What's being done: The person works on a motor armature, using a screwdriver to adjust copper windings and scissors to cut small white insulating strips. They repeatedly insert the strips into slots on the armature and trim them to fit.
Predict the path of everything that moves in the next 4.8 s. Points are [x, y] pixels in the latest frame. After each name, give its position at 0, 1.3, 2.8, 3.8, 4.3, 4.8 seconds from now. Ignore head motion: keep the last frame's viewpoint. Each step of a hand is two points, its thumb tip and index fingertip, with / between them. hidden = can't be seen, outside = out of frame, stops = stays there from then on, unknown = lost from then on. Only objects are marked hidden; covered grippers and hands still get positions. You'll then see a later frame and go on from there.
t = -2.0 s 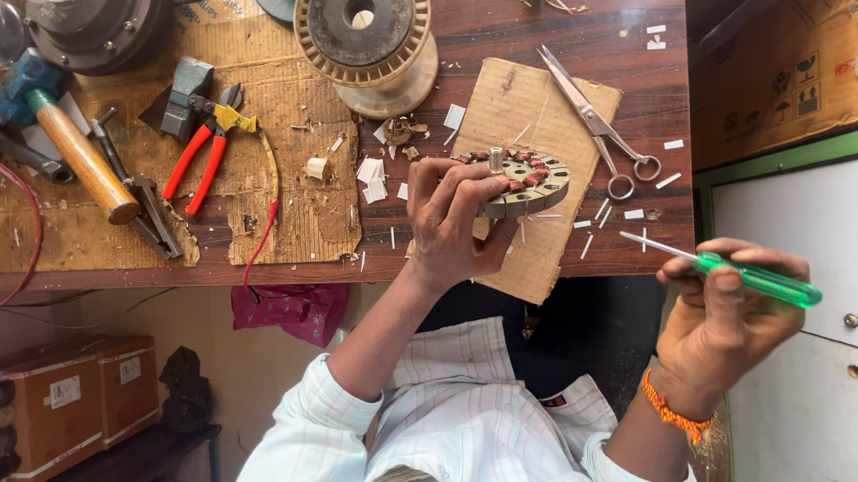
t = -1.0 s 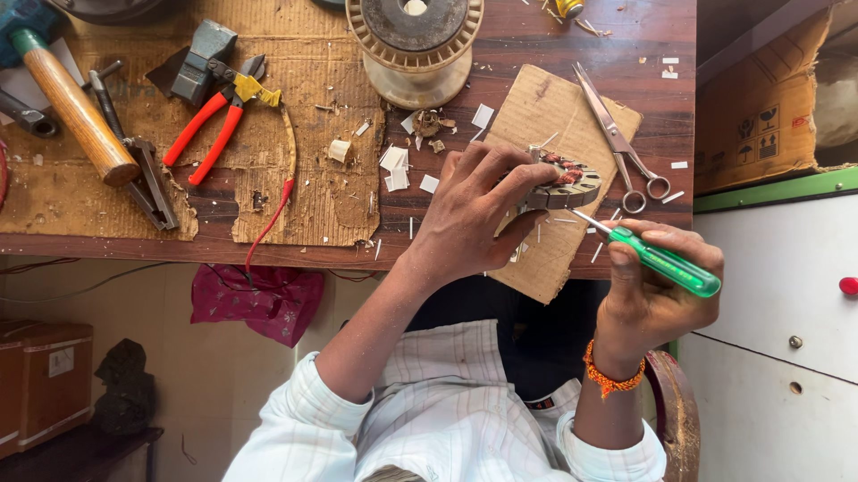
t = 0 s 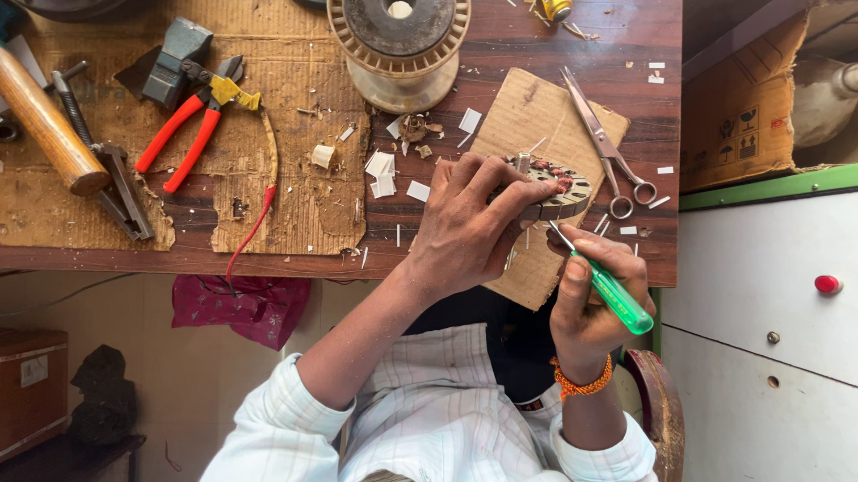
motor armature with copper windings: [536, 191] [528, 193] [541, 187] [523, 185] [531, 189] [530, 173]
green-handled screwdriver: [599, 274] [653, 237] hidden [640, 209] [646, 209] [688, 248]
left hand: [531, 216]/[560, 181] [517, 242]/[556, 176] [524, 222]/[542, 192] [420, 175]/[384, 121] [490, 217]/[529, 168] [510, 190]/[528, 154]
right hand: [579, 252]/[589, 238] [625, 226]/[642, 221] unknown

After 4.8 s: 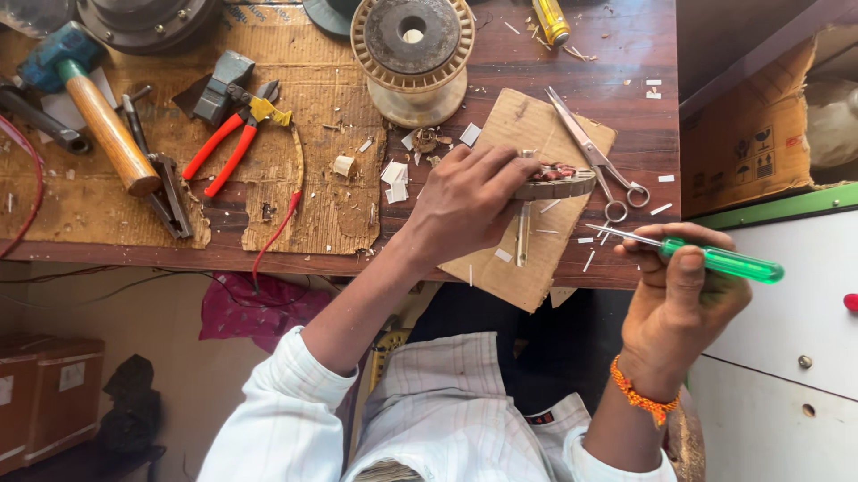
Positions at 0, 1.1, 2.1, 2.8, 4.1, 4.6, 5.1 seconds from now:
green-handled screwdriver: [686, 249] [622, 240] [640, 233] [598, 257] [619, 74] stops
left hand: [517, 199]/[532, 164] [545, 208]/[578, 171] [524, 210]/[560, 164] [526, 204]/[563, 164] [399, 170]/[409, 150] [392, 168]/[389, 155] [357, 140]/[342, 122]
right hand: [691, 253]/[668, 232] [587, 224]/[595, 213] [617, 226]/[626, 209] [568, 236]/[589, 225] [641, 205]/[644, 199] [638, 214]/[644, 206] [640, 217]/[648, 211]

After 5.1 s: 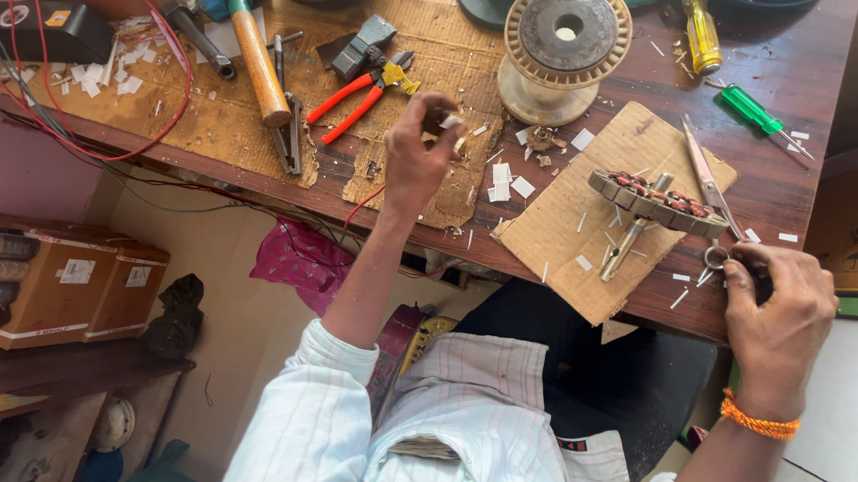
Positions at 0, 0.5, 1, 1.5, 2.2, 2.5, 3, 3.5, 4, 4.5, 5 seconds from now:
steel scissors: [713, 194] [764, 274] [812, 394] [756, 381] [604, 352] [607, 348] [614, 345] [611, 341] [606, 337] [786, 364] [771, 418]
small white insulating paper piece: [450, 122] [431, 139] hidden hidden [604, 298] [607, 302] [611, 301] [607, 293] [596, 287] [605, 342] [619, 359]
left hand: [466, 124]/[457, 104] [443, 135]/[441, 137] [445, 139]/[447, 131] [539, 201]/[554, 186] [601, 290]/[605, 283] [605, 292]/[606, 287] [612, 290]/[611, 286] [606, 281]/[606, 279] [596, 274]/[596, 275] [606, 347]/[645, 283] [619, 363]/[625, 344]
right hand: [734, 272]/[745, 267] [760, 352]/[788, 330] [800, 401]/[787, 392] [657, 393]/[673, 372] [552, 435]/[545, 377] [555, 440]/[547, 377] [568, 443]/[554, 374] [569, 439]/[556, 376] [582, 429]/[565, 397] [636, 370]/[657, 336] [630, 378]/[647, 372]

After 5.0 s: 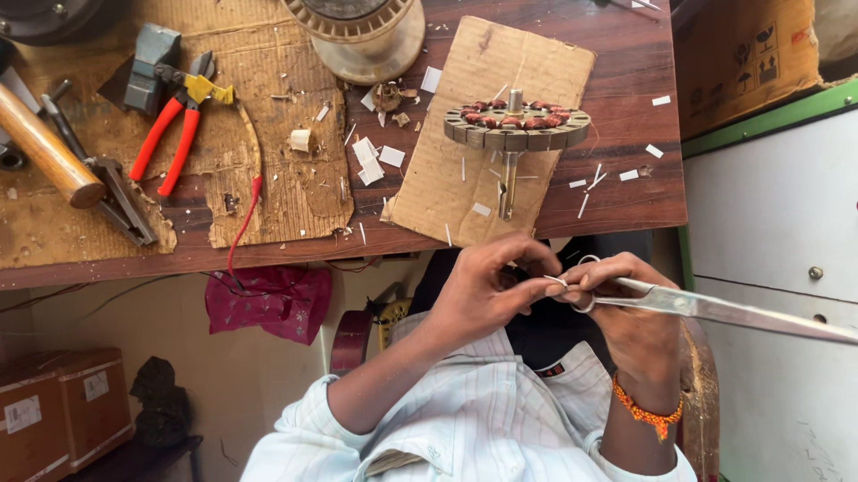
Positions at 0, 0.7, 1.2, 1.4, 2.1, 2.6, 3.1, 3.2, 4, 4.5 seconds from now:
steel scissors: [684, 303] [682, 282] [666, 299] [672, 304] [538, 289] [534, 287] [535, 284] [536, 284] [548, 286] [714, 269]
small white insulating paper piece: [556, 281] [547, 277] [541, 263] [538, 257] [528, 236] [519, 233] [517, 230] [518, 231] [535, 245] [547, 221]
left hand: [555, 288]/[555, 266] [537, 293]/[541, 277] [541, 307]/[544, 294] [550, 295]/[559, 275] [522, 231]/[523, 229] [513, 225]/[517, 223] [513, 222]/[512, 226] [516, 222]/[513, 227] [532, 232]/[529, 238] [532, 220]/[539, 212]
right hand: [573, 293]/[586, 281] [563, 283]/[590, 269] [540, 297]/[558, 277] [552, 276]/[578, 268] [526, 382]/[499, 310] [527, 376]/[504, 314] [531, 372]/[512, 314] [530, 370]/[514, 315] [539, 373]/[526, 312] [621, 328]/[620, 253]

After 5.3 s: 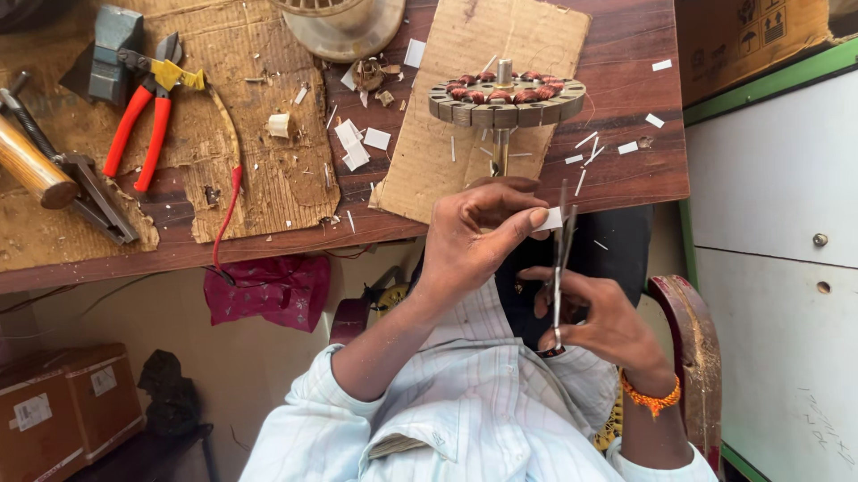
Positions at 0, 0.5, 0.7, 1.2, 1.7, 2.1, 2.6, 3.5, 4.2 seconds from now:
steel scissors: [559, 268] [543, 269] [543, 267] [621, 245] [625, 89] [612, 109] stops
small white insulating paper piece: [548, 218] [535, 214] [535, 213] [516, 193] [503, 244] [524, 225] [514, 217] [540, 206] [574, 185]
left hand: [536, 215]/[540, 207] [524, 211]/[527, 199] [526, 209]/[528, 198] [507, 191]/[512, 182] [493, 245]/[496, 224] [514, 226]/[516, 220] [511, 218]/[510, 210] [531, 214]/[530, 208] [560, 201]/[563, 186]
right hand: [538, 341]/[529, 274] [536, 350]/[523, 294] [540, 346]/[528, 296] [613, 307]/[604, 265] [643, 158]/[662, 135] [621, 163]/[634, 133] [525, 214]/[526, 197] [552, 197]/[550, 182] [577, 174]/[585, 146]

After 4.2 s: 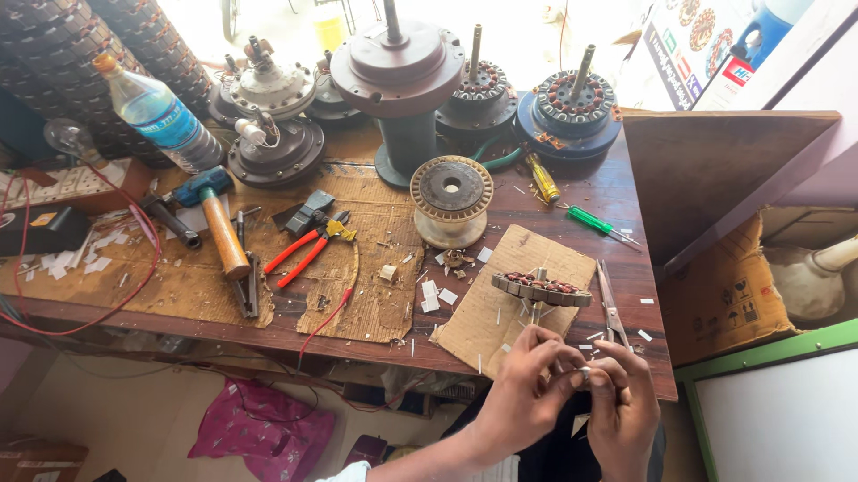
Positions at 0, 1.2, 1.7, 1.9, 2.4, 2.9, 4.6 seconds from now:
small white insulating paper piece: [586, 371] [557, 377] [551, 375] [543, 372] [544, 404] [525, 416] hidden
left hand: [574, 376]/[576, 363] [546, 377]/[543, 372] [547, 373]/[543, 364] [537, 373]/[533, 367] [533, 418]/[537, 394] [518, 425]/[511, 410] [564, 363]/[578, 328]
right hand: [589, 367]/[596, 347] [563, 377]/[566, 364] [556, 368]/[560, 363] [544, 376]/[554, 364] [556, 400]/[552, 394] [538, 409]/[531, 406] [756, 443]/[762, 438]

